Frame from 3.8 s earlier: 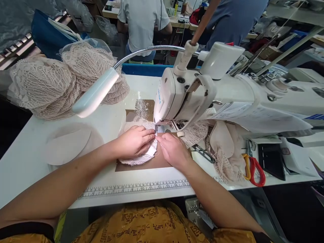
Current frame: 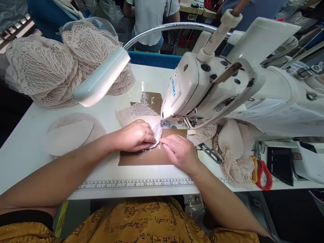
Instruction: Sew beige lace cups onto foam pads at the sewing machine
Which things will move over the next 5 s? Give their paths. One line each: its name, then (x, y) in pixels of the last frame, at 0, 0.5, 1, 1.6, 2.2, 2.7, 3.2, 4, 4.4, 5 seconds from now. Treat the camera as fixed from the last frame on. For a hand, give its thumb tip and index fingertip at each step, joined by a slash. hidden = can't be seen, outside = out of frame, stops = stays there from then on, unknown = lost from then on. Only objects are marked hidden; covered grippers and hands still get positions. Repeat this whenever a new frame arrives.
beige lace cup with foam pad: (143, 126) (142, 126) (142, 123) (141, 124) (143, 123) (143, 124) (142, 121) (140, 121) (139, 121) (137, 113)
left hand: (154, 146)/(156, 144) (153, 147)/(154, 147) (157, 130)/(148, 135) (157, 137)/(160, 133) (157, 138)/(163, 132) (157, 136)/(162, 130) (156, 130)/(159, 123) (157, 144)/(159, 142) (157, 141)/(162, 136) (153, 130)/(157, 124)
right hand: (167, 143)/(159, 140) (165, 147)/(156, 143) (165, 147)/(157, 143) (164, 146)/(157, 143) (167, 145)/(159, 143) (167, 143)/(160, 140) (170, 137)/(160, 131) (169, 140)/(161, 135) (170, 139)/(162, 134) (170, 137)/(162, 131)

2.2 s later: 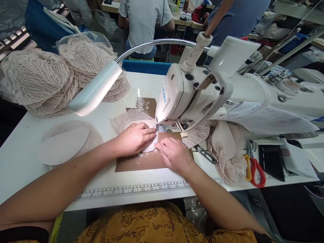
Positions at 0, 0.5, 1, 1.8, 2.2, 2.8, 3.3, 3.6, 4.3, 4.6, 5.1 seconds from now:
beige lace cup with foam pad: (139, 128) (139, 128) (138, 126) (136, 126) (135, 126) (133, 118) (126, 115) (123, 113) stops
beige lace cup with foam pad: (66, 145) (66, 145) (66, 145) (66, 145) (66, 145) (66, 145) (66, 145) (66, 145) (147, 163) (148, 156) (151, 160)
left hand: (153, 142)/(158, 135) (153, 140)/(158, 134) (152, 134)/(154, 127) (153, 148)/(156, 145) (153, 145)/(158, 139) (149, 135)/(153, 128) (139, 124)/(141, 118) (85, 122)/(76, 115) (146, 148)/(154, 134) (148, 136)/(152, 129) (156, 148)/(156, 144)
right hand: (163, 149)/(155, 146) (163, 146)/(156, 144) (166, 141)/(156, 134) (165, 143)/(157, 139) (166, 142)/(158, 138) (165, 140)/(158, 134) (164, 141)/(157, 135) (164, 142)/(157, 136) (160, 153)/(158, 155) (159, 149)/(158, 151) (162, 144)/(157, 140)

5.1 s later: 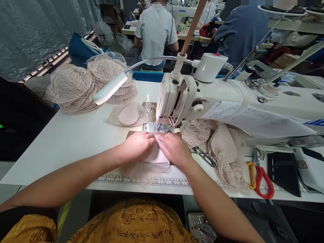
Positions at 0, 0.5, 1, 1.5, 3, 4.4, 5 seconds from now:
beige lace cup with foam pad: (150, 157) (146, 153) (142, 145) (141, 146) (140, 138) (142, 130) (141, 132)
left hand: (154, 144)/(155, 142) (152, 143)/(157, 131) (147, 135)/(155, 132) (152, 142)/(154, 139) (153, 140)/(159, 134) (149, 146)/(153, 136) (146, 133)/(137, 139)

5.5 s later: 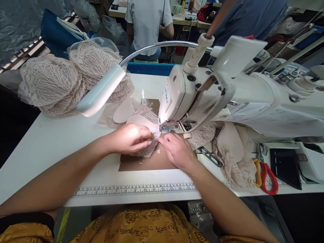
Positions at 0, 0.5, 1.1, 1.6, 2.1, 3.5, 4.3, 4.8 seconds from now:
beige lace cup with foam pad: (142, 134) (143, 134) (142, 132) (142, 131) (141, 131) (142, 129) (140, 123) (140, 123)
left hand: (151, 143)/(153, 142) (152, 148)/(161, 141) (154, 144)/(160, 135) (152, 148)/(159, 144) (149, 150)/(158, 148) (151, 143)/(160, 136) (152, 137)/(160, 133) (151, 134)/(157, 128)
right hand: (166, 144)/(158, 139) (169, 145)/(159, 141) (170, 142)/(160, 135) (167, 148)/(158, 146) (167, 149)/(159, 148) (167, 151)/(160, 152) (169, 141)/(160, 136) (169, 141)/(160, 135)

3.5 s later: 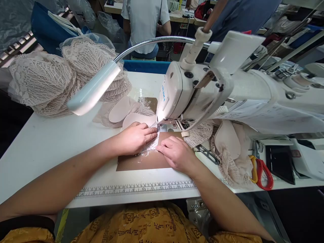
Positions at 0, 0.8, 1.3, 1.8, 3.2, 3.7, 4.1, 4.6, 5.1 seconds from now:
beige lace cup with foam pad: (140, 128) (138, 122) (137, 122) (144, 139) (137, 135) (136, 130) (135, 127) (132, 121) (127, 121)
left hand: (149, 142)/(158, 135) (150, 136)/(158, 132) (149, 133)/(155, 127) unknown
right hand: (165, 150)/(158, 151) (167, 140)/(158, 135) (167, 140)/(158, 134) (169, 139)/(161, 134) (161, 150)/(161, 148) (162, 147)/(159, 142) (161, 146)/(159, 142) (159, 142)/(156, 134) (161, 143)/(157, 137)

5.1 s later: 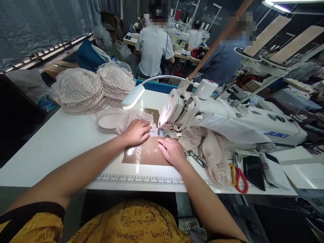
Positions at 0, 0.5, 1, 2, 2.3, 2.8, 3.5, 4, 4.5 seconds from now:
beige lace cup with foam pad: (135, 124) (136, 138) (137, 138) (137, 138) (138, 137) (139, 137) (140, 136) (140, 133) (139, 129)
left hand: (149, 133)/(152, 128) (146, 149)/(150, 150) (144, 160)/(155, 154) (151, 154)/(156, 147) (153, 153)/(157, 146) (156, 151)/(159, 143) (153, 151)/(158, 142) (154, 146)/(158, 142) (150, 140)/(156, 137)

